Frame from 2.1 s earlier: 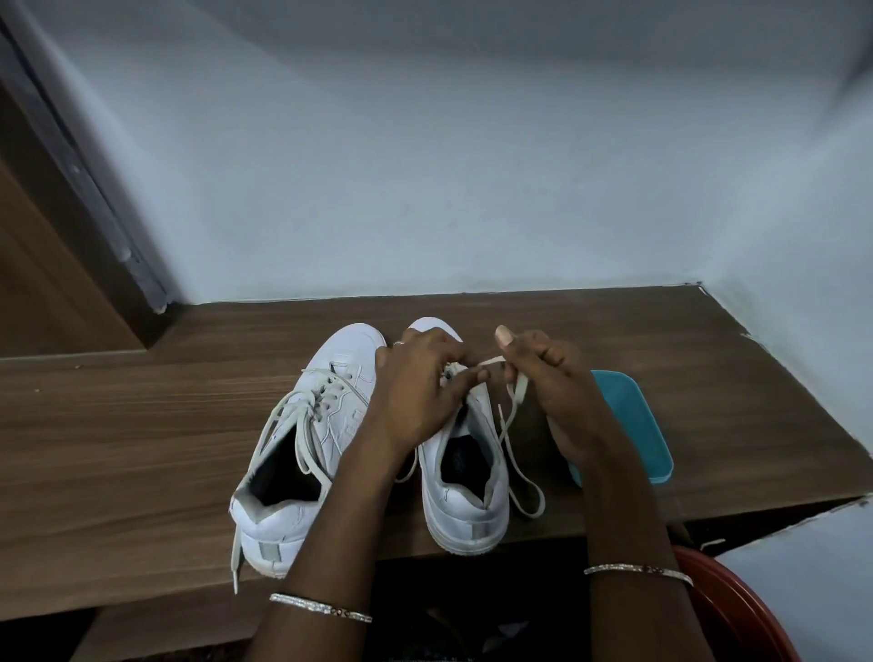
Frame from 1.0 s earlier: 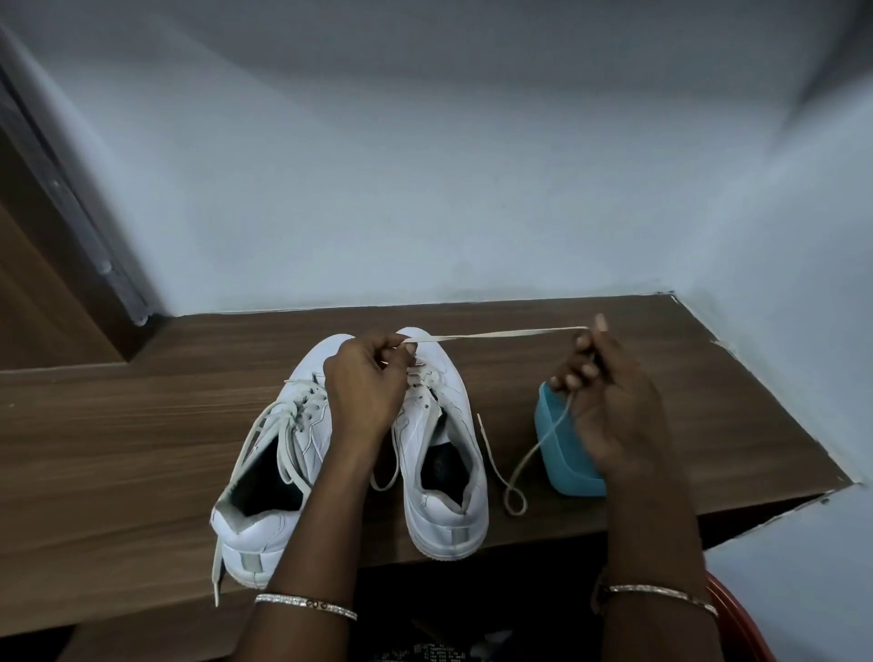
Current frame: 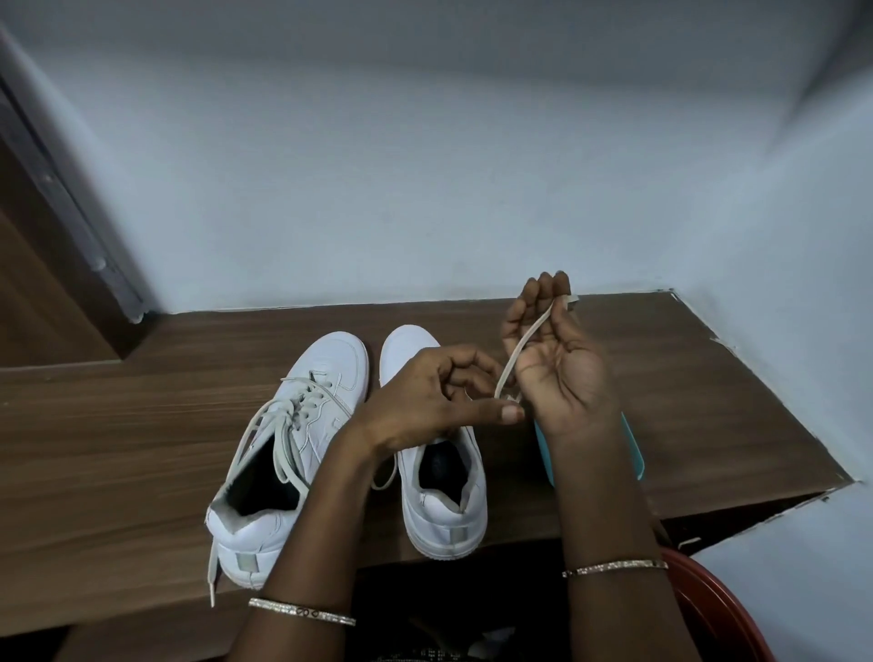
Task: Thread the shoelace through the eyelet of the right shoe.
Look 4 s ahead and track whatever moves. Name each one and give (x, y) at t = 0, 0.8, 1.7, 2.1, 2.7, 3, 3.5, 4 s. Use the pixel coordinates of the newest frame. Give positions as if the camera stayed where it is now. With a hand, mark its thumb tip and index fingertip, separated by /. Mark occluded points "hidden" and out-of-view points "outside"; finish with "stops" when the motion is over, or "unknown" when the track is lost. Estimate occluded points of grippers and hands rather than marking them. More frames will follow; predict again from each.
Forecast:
off-white shoelace: (513, 362) (465, 344) (413, 361) (420, 363) (425, 391) (420, 394) stops
left hand: (516, 410)/(507, 387) (416, 327)/(437, 355) (406, 315)/(420, 328) (419, 320)/(426, 330) (435, 425)/(412, 409) (410, 426)/(407, 410) (409, 422)/(407, 412) (400, 408)/(403, 412)
right hand: (550, 297)/(546, 271) (555, 321)/(539, 308) (416, 365)/(416, 363) (422, 375)/(418, 386) (435, 380)/(444, 370) (430, 393)/(438, 383) (423, 391)/(437, 385) (424, 404)/(435, 395)

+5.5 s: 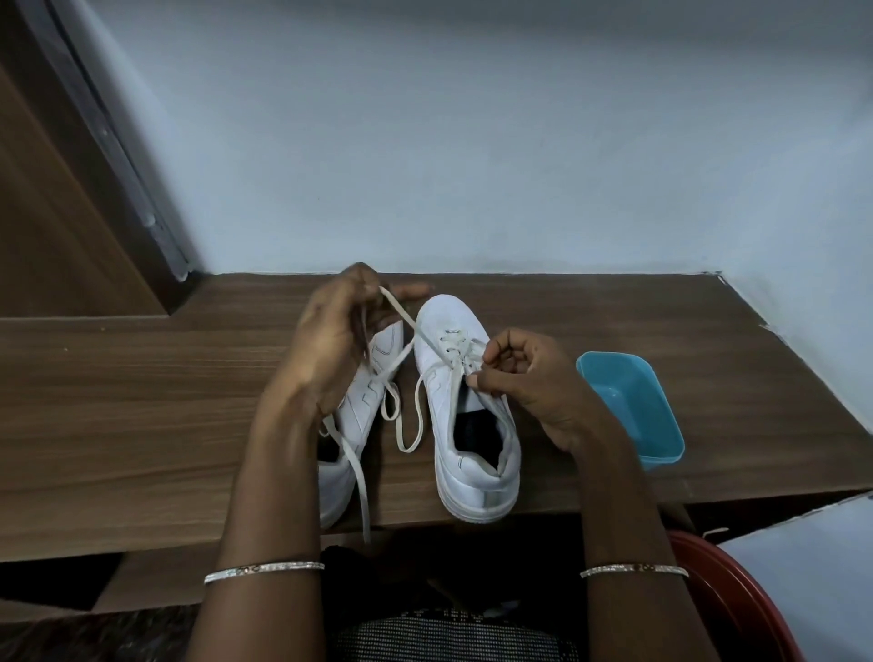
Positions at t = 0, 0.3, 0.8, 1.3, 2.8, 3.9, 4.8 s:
off-white shoelace: (430, 344) (419, 367) (454, 356) (416, 349) (443, 340) stops
left hand: (379, 293)/(380, 307) (372, 286)/(364, 315) (454, 372)/(446, 369) (354, 283)/(353, 291) (422, 321)/(430, 332) (439, 318)/(432, 337) (391, 297)/(402, 316)
right hand: (467, 383)/(483, 362) (492, 351)/(496, 342) (478, 349)/(474, 348) (464, 358)/(470, 340) (479, 356)/(487, 344) (473, 338)/(474, 345) (555, 280)/(539, 295)

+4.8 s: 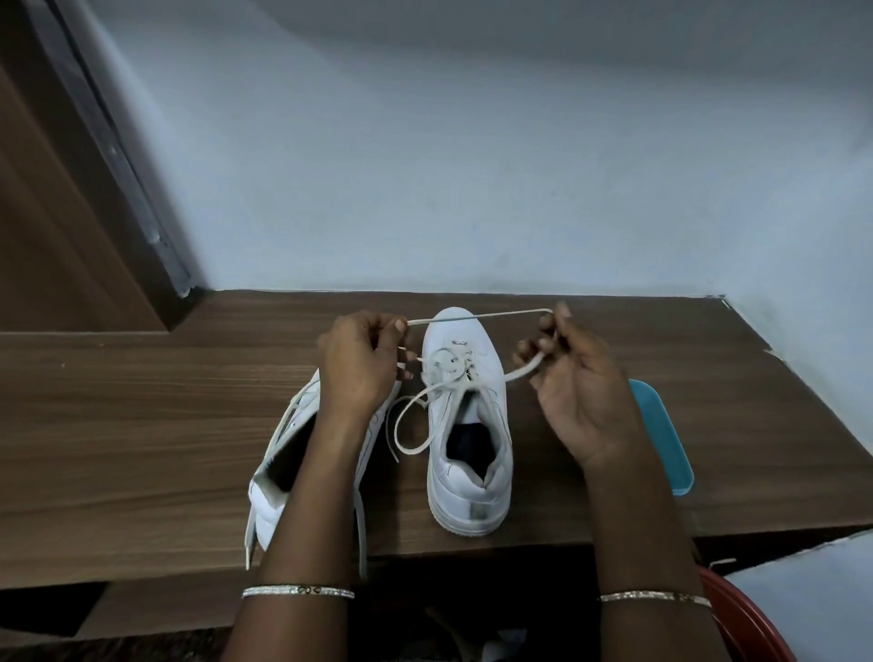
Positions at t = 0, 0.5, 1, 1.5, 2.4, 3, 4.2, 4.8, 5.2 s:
off-white shoelace: (450, 369) (471, 343) (462, 364) (462, 367) (467, 373) (477, 371) (473, 367) (490, 372) (484, 373)
left hand: (395, 319)/(405, 338) (398, 312)/(401, 296) (469, 322)/(473, 330) (464, 349)/(477, 344) (466, 375)/(464, 377) (470, 371)/(471, 374) (490, 411)/(450, 326) stops
right hand: (561, 306)/(545, 321) (540, 326)/(525, 322) (468, 350)/(461, 335) (466, 358)/(481, 348) (488, 386)/(487, 375) (491, 367)/(486, 379) (501, 373)/(498, 363) (585, 336)/(584, 344) (506, 358)/(504, 354)

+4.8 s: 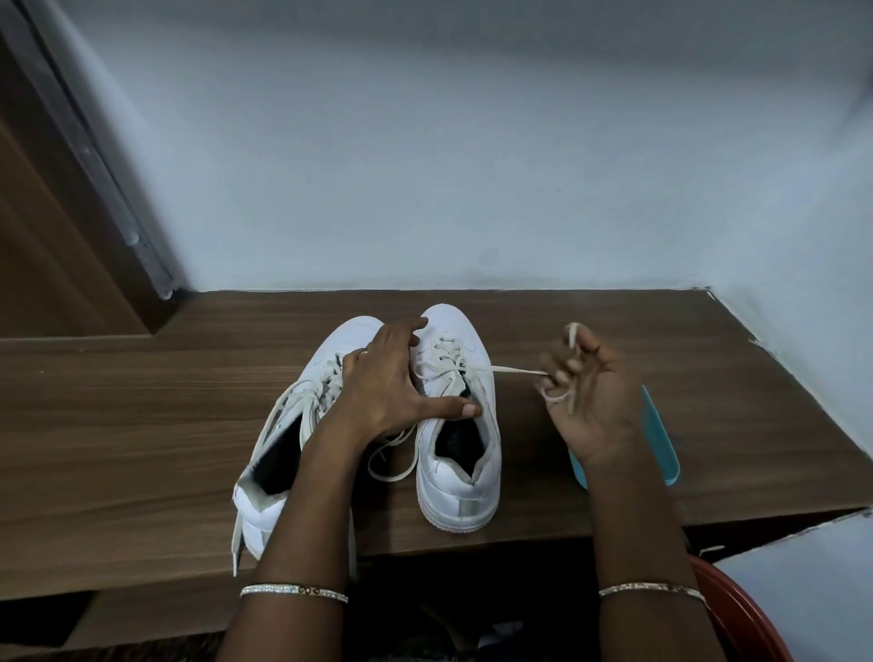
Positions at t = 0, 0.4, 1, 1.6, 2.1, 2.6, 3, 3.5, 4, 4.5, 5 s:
off-white shoelace: (477, 369) (472, 370) (493, 364) (454, 368) (450, 364) (455, 370) (497, 361) (499, 362) (491, 333) (497, 347) (455, 368)
left hand: (478, 407)/(431, 323) (480, 405)/(433, 324) (479, 402)/(437, 335) (449, 376)/(424, 406) (415, 365)/(426, 381) (438, 337)/(425, 344) (495, 367)/(501, 338) (491, 333)/(505, 330) (454, 338)/(457, 328) (465, 325)/(458, 333) (460, 404)/(435, 390)
right hand: (572, 331)/(570, 338) (494, 354)/(491, 350) (538, 350)/(537, 363) (479, 376)/(476, 377) (483, 378)/(483, 393) (527, 365)/(515, 322) (503, 339)/(500, 313) (501, 348)/(513, 343) (593, 327)/(584, 319) (632, 301)/(611, 292) (483, 338)/(473, 331)

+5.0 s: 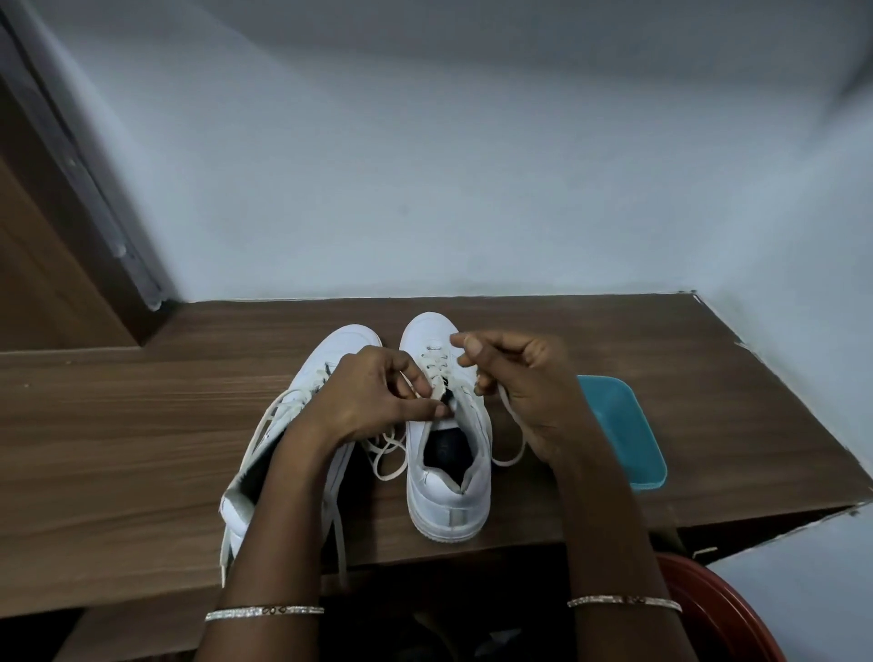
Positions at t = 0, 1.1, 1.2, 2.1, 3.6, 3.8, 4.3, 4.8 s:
off-white shoelace: (442, 375) (431, 384) (430, 384) (396, 392) (400, 389) (409, 385) (408, 389) (421, 384)
left hand: (447, 411)/(423, 398) (416, 404)/(422, 399) (412, 393)/(422, 395) (350, 313)/(361, 319) (408, 364)/(390, 344) (408, 387)/(403, 383) (390, 395)/(390, 400) (425, 403)/(409, 400)
right hand: (468, 345)/(459, 338) (436, 400)/(449, 369) (432, 401)/(449, 371) (437, 409)/(448, 371) (446, 405)/(450, 372) (447, 404)/(451, 366) (447, 400)/(458, 367) (433, 397)/(447, 367)

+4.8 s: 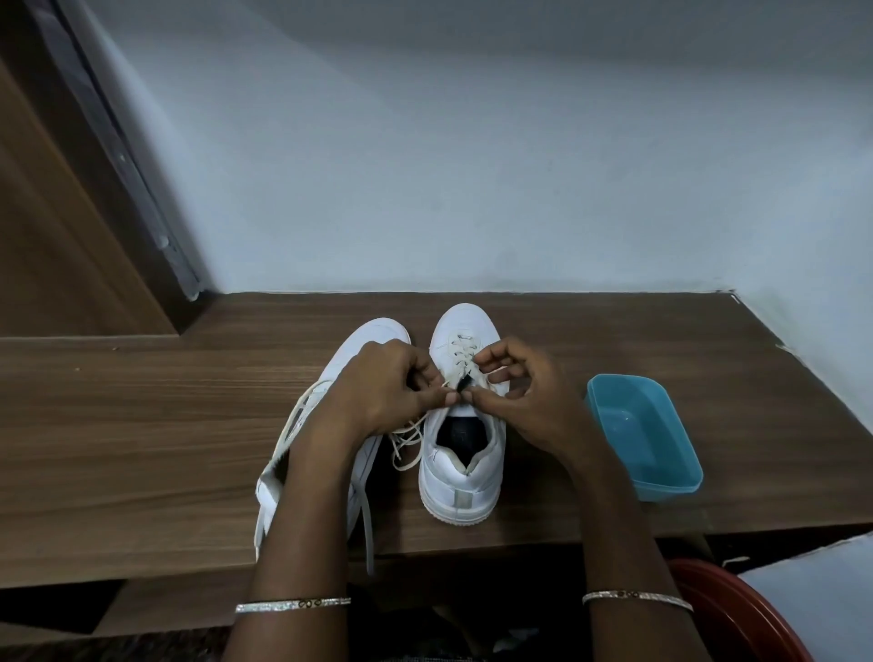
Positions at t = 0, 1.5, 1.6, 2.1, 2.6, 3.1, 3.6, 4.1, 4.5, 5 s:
off-white shoelace: (452, 378) (437, 370) (437, 363) (439, 366) (469, 369) (477, 353) (466, 363) (464, 358) (466, 361) (458, 370)
left hand: (455, 397)/(439, 394) (425, 336)/(431, 340) (421, 318)/(432, 316) (426, 323)/(428, 298) (369, 330)/(375, 338) (450, 331)/(479, 297) (469, 351)/(467, 351) (446, 336)/(446, 321) (464, 366)/(472, 351) (456, 360)/(459, 360)
right hand: (463, 391)/(478, 362) (469, 378)/(473, 366) (477, 357)/(478, 353) (451, 333)/(441, 359) (631, 307)/(617, 319) (505, 328)/(488, 344) (500, 350)/(495, 361) (499, 354)/(500, 344) (476, 365)/(481, 356) (467, 389)/(480, 374)

